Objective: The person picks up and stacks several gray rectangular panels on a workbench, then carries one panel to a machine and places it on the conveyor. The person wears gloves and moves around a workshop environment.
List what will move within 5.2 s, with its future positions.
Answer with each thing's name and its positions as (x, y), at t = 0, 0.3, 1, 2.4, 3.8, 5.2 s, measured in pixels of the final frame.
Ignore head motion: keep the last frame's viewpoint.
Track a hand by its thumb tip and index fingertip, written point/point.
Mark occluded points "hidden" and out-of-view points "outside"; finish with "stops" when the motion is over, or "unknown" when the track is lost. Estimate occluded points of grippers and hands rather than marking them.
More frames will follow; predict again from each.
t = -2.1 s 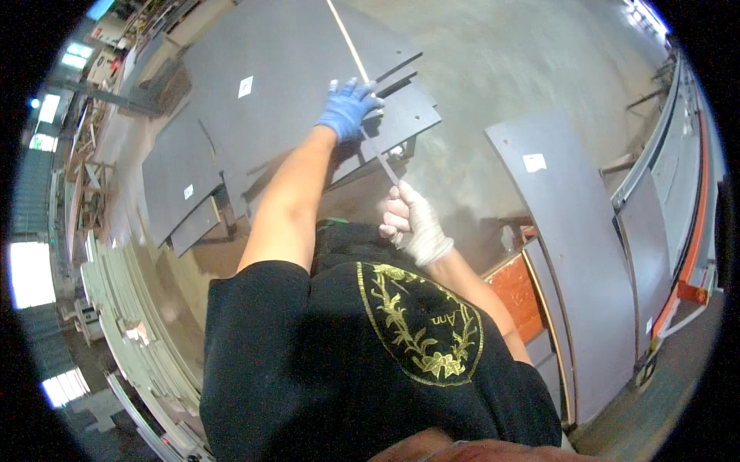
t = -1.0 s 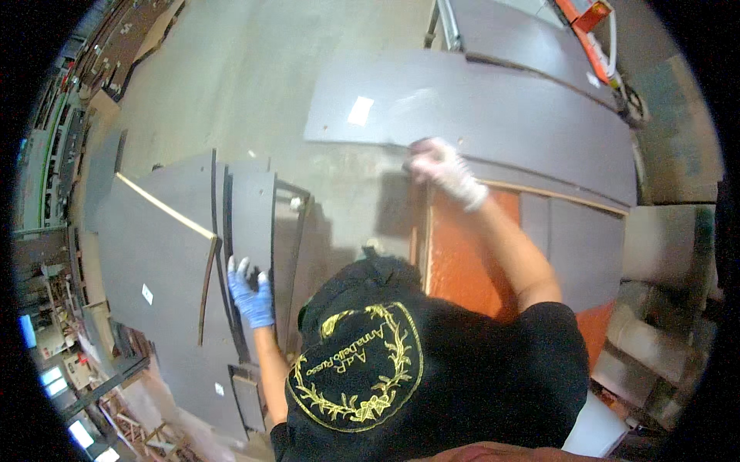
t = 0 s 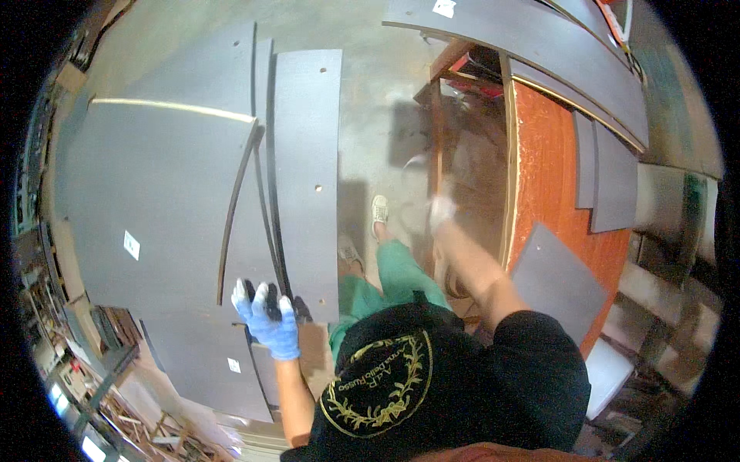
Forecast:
gray edge-banding strip: (419, 164) (458, 102) hidden hidden hidden hidden
utility knife: hidden hidden (523, 378) (515, 388) (305, 313) (303, 318)
small gray panel with label: (557, 286) (557, 286) (557, 286) (515, 280) (579, 313) (579, 313)
left hand: (284, 298)/(265, 287) (283, 293)/(264, 282) (437, 315)/(441, 297) (382, 253)/(381, 239) (293, 317)/(271, 305) (288, 313)/(280, 311)
right hand: (431, 197)/(430, 197) (454, 134)/(456, 133) (498, 368)/(512, 373) (508, 387)/(511, 384) (298, 306)/(299, 295) (306, 308)/(317, 296)

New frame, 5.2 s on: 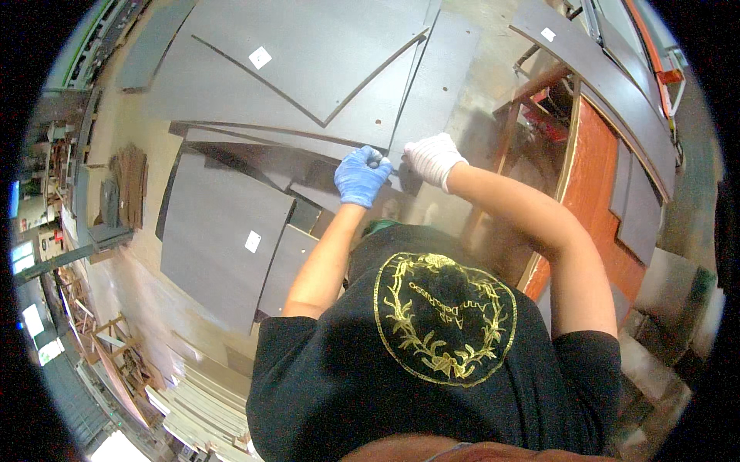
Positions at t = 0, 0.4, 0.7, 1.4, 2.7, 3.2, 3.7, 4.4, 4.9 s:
utility knife: (407, 159) (398, 158) (395, 163) (548, 222) (621, 246) stops
long gray panel with label: (607, 87) (607, 87) (607, 87) (607, 87) (595, 107) (602, 102) (560, 86) (385, 38) (367, 20)
medium gray panel with label: (632, 64) (632, 64) (632, 64) (632, 64) (632, 64) (632, 64) (632, 64) (632, 64) (653, 80)
left hand: (386, 162)/(378, 160) (382, 160)/(376, 160) (383, 171)/(375, 168) (500, 97)/(493, 81) (520, 68)/(521, 76) (519, 51)/(516, 59) (490, 24)/(466, 32) (403, 49)/(374, 30) (445, 30)/(423, 19)
right hand: (408, 159)/(418, 157) (401, 157)/(409, 158) (403, 164)/(410, 163) (561, 208)/(555, 214) (643, 191)/(651, 197) (653, 173)/(655, 187) (643, 203)/(627, 201) (530, 110)/(517, 111) (617, 64)/(610, 68)

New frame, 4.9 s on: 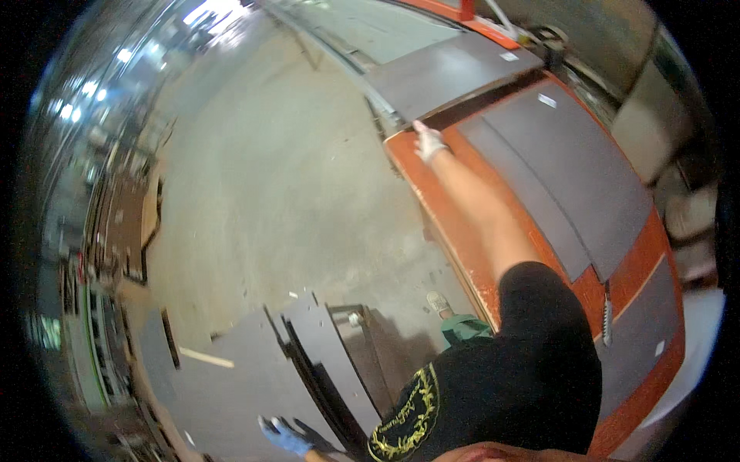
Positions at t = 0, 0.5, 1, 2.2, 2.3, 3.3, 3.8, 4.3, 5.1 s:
medium gray panel with label: (451, 73) (494, 127) (447, 317) (229, 429) (229, 429) (229, 429) (229, 429) (229, 429) hidden
pair of overlapping gray panels: (567, 173) (567, 173) (567, 173) (567, 173) (567, 173) (506, 274) (468, 342) (323, 437) (232, 451)
left hand: (275, 421)/(262, 419) (326, 316)/(317, 303) (366, 378)/(360, 364) (419, 367)/(411, 341) (427, 363)/(421, 336) (412, 351)/(402, 331) (394, 404)/(394, 406) outside outside
right hand: (412, 124)/(418, 131) (481, 198)/(479, 198) (541, 299)/(525, 290) (565, 334)/(578, 318) (577, 327)/(586, 314) (583, 333)/(600, 320) (581, 330)/(570, 320) (452, 406)/(441, 387) outside

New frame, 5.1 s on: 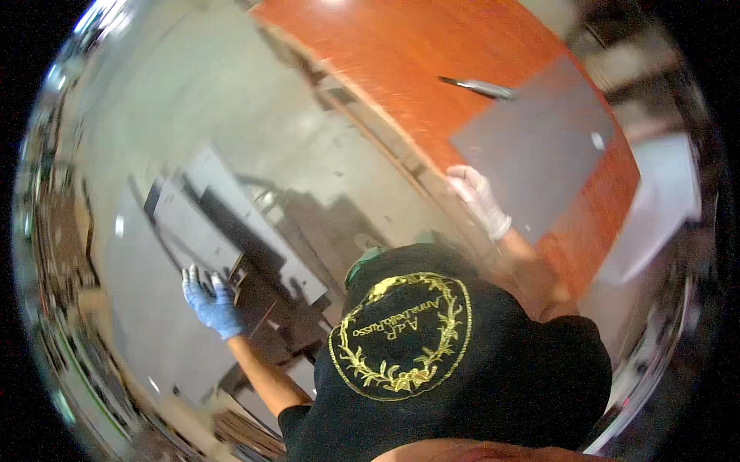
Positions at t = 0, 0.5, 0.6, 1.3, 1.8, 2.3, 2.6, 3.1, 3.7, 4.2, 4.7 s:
utility knife: (480, 88) (465, 82) (465, 80) (522, 229) (480, 243) (577, 169) (580, 188) (548, 260) (576, 248) stops
small gray panel with label: (538, 148) (538, 148) (538, 148) (538, 148) (522, 154) (468, 142) (470, 135) (470, 131) (476, 133) (488, 157) (481, 154)
left hand: (218, 273)/(196, 265) (455, 245)/(453, 223) (437, 253)/(432, 232) (425, 163)/(419, 135) (420, 153)/(409, 129) (394, 207)/(362, 197) (402, 172)/(366, 170) (456, 181)/(425, 154) (470, 206)/(455, 199) (444, 244)/(448, 210) (455, 239)/(472, 219)
right hand: (454, 182)/(452, 173) (473, 90)/(475, 75) (475, 93)/(480, 78) (508, 241)/(525, 234) (476, 260)/(478, 252) (572, 177)/(578, 172) (571, 188)/(578, 184) (542, 254)/(547, 248) (484, 257)/(488, 250) (454, 238)/(443, 243) (454, 239)/(462, 250)

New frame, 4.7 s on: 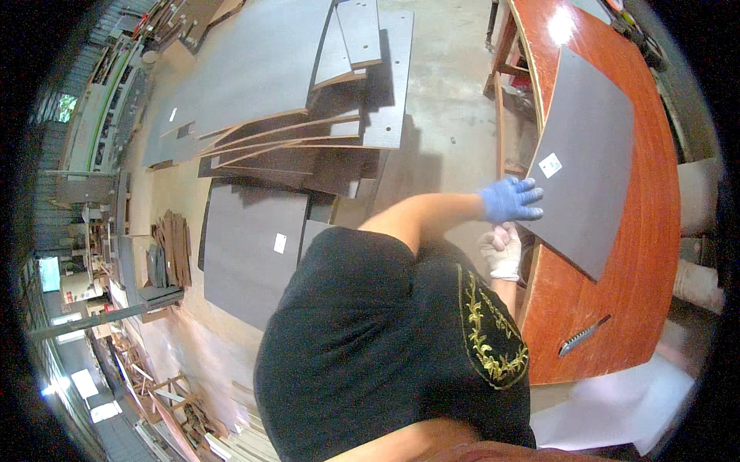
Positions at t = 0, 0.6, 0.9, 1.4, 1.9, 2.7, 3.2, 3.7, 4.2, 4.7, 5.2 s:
small gray panel with label: (584, 162) (583, 187) (580, 188) (581, 190) (574, 181) (586, 163) (581, 158) (577, 128) (581, 165) (583, 167) (596, 165)
left hand: (512, 221)/(538, 213) (538, 182)/(528, 181) (540, 179)/(530, 181) (543, 177)/(534, 185) (536, 172)/(528, 175) (530, 233)/(557, 217) (539, 175)/(525, 173) (528, 152)/(523, 153) (526, 154)/(521, 162) (496, 183)/(535, 175) (501, 190)/(536, 188)
right hand: (510, 220)/(510, 232) (507, 224)/(501, 227) (508, 224)/(503, 227) (513, 231)/(505, 234) (507, 223)/(499, 224) (528, 225)/(523, 226) (514, 201)/(513, 206) (504, 217)/(495, 221) (502, 185)/(495, 191) (500, 180)/(493, 190) (503, 192)/(501, 198)

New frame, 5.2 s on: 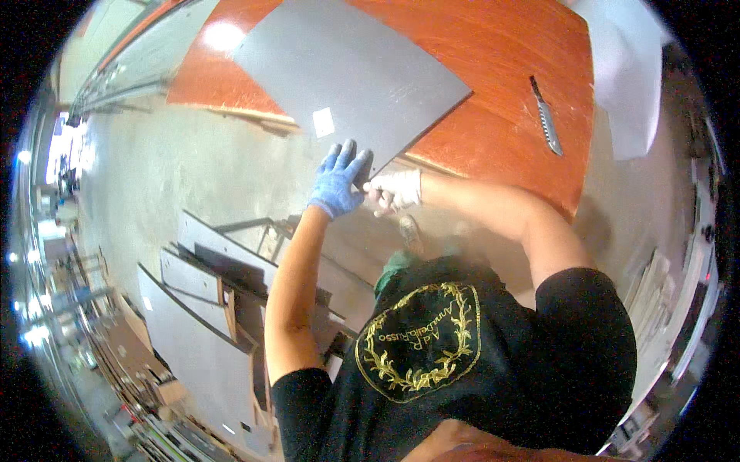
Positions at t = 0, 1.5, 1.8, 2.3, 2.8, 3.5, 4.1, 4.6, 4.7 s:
utility knife: (546, 119) (554, 59) (522, 45) stops
small gray panel with label: (347, 79) (459, 122) (478, 125) (531, 127) (547, 115) (566, 120) (557, 137) (553, 125) (552, 122)
left hand: (362, 191)/(366, 152) (574, 89)/(555, 66) (559, 143)/(546, 116) (579, 132)/(559, 108) (580, 153)/(570, 114) (577, 141)/(566, 106) (585, 127)/(577, 115) (584, 125)/(589, 120) (585, 124)/(591, 120)
right hand: (365, 188)/(370, 193) (542, 218)/(543, 230) (558, 221)/(561, 228) (577, 216)/(580, 222) (575, 224)/(581, 229) (595, 199)/(597, 211) (582, 231)/(585, 237) (573, 242)/(577, 243) (573, 245)/(576, 246)

